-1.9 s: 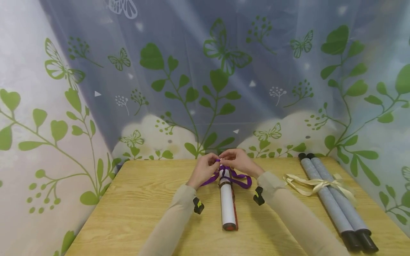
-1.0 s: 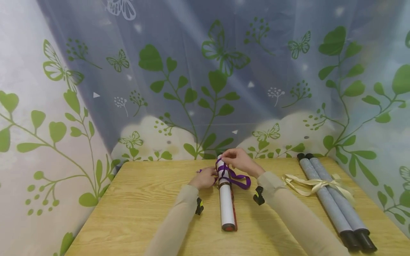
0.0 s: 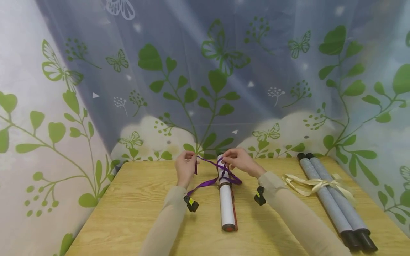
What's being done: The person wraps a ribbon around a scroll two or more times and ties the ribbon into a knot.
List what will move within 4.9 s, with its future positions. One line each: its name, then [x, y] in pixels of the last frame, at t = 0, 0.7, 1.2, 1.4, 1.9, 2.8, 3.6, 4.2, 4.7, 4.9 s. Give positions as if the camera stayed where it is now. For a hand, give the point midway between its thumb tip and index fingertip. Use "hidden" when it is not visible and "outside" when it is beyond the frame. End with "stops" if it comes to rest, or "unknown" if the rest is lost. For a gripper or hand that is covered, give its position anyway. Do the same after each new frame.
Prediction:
left hand: [198, 153] [201, 152] [207, 156] [217, 164] [237, 180] [219, 157] stops
right hand: [222, 157] [223, 155] [223, 155] [223, 155] [222, 155] [221, 156] [220, 183] [241, 182] [224, 177] [222, 178]

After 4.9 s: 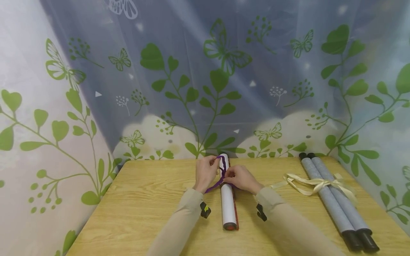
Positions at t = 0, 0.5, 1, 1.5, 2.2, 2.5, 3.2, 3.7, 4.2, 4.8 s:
left hand: [219, 158] [218, 157] [218, 157] [219, 158] [218, 158] [213, 162] [204, 170] [199, 173] [199, 173] [196, 176]
right hand: [223, 177] [232, 178] [226, 174] [229, 174] [229, 173] [232, 169] [239, 172] [245, 170] [236, 169] [244, 172]

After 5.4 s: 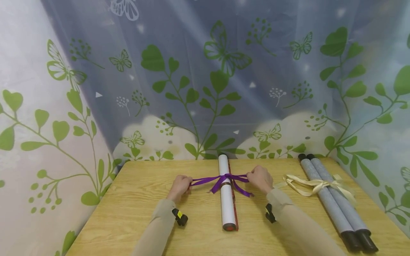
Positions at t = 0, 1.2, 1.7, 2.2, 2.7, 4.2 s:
purple ribbon: [227, 177] [227, 177] [227, 177] [227, 177] [226, 179] [241, 179]
white scroll with red edge: [227, 193] [227, 193] [227, 193] [227, 193] [227, 193] [253, 189]
left hand: [193, 179] [193, 171] [199, 164] [209, 172] [220, 181] [220, 183]
right hand: [250, 176] [248, 174] [248, 161] [239, 168] [231, 176] [243, 180]

